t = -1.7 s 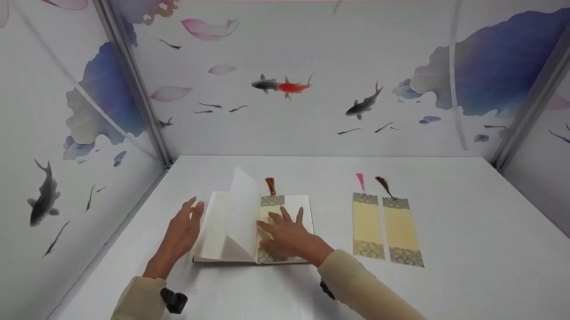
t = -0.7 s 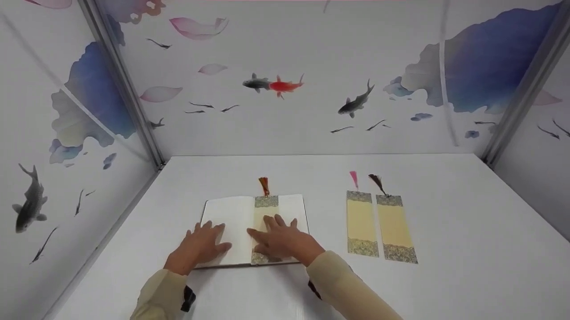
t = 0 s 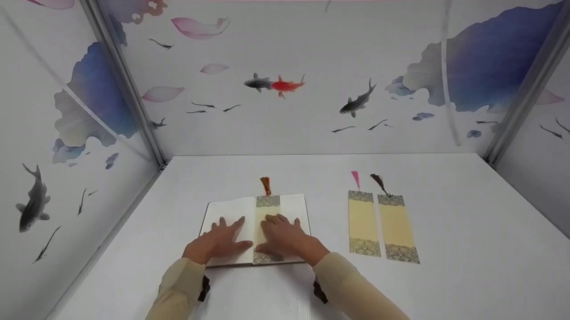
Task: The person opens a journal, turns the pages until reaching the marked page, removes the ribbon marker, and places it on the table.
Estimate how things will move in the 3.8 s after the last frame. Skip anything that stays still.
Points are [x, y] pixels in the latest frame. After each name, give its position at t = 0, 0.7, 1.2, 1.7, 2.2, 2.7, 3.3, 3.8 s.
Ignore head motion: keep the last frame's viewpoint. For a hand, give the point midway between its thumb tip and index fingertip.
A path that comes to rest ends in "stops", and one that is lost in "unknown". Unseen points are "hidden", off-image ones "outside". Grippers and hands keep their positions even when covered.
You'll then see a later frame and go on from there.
cream bookmark with gold tassel: [266, 227] [269, 229] [269, 230] [290, 209] [334, 181] [388, 177] [431, 209] [436, 226]
right hand: [264, 235] [289, 214] [284, 220] [304, 199] [349, 177] [402, 172] [445, 204] [447, 224]

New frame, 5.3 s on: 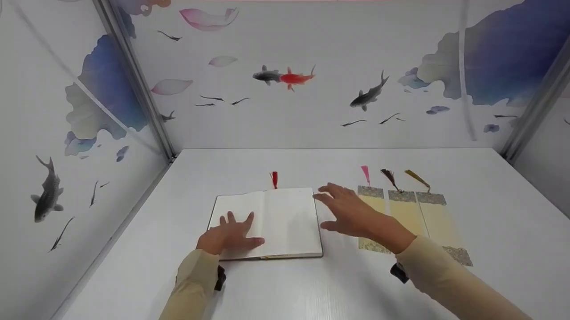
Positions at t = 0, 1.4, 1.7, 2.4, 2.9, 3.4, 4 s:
right hand: [321, 213] [299, 241] [300, 227] [286, 208] [267, 229] [263, 239] [269, 231]

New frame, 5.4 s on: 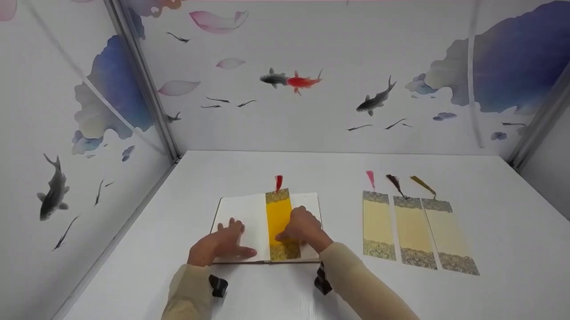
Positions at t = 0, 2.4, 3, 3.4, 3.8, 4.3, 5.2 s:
bright yellow bookmark with red tassel: [281, 224] hidden hidden [484, 239] stops
left hand: [254, 238] [252, 241] [254, 240] [249, 240] [236, 228] [217, 221] [217, 212]

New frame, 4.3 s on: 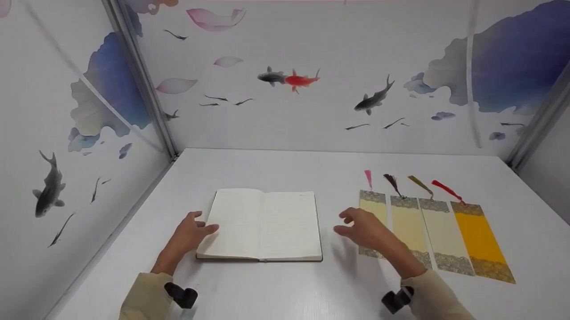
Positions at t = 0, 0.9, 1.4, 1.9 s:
left hand: [213, 220] [213, 210] [235, 192] unknown
right hand: [341, 224] [319, 229] [321, 227] unknown

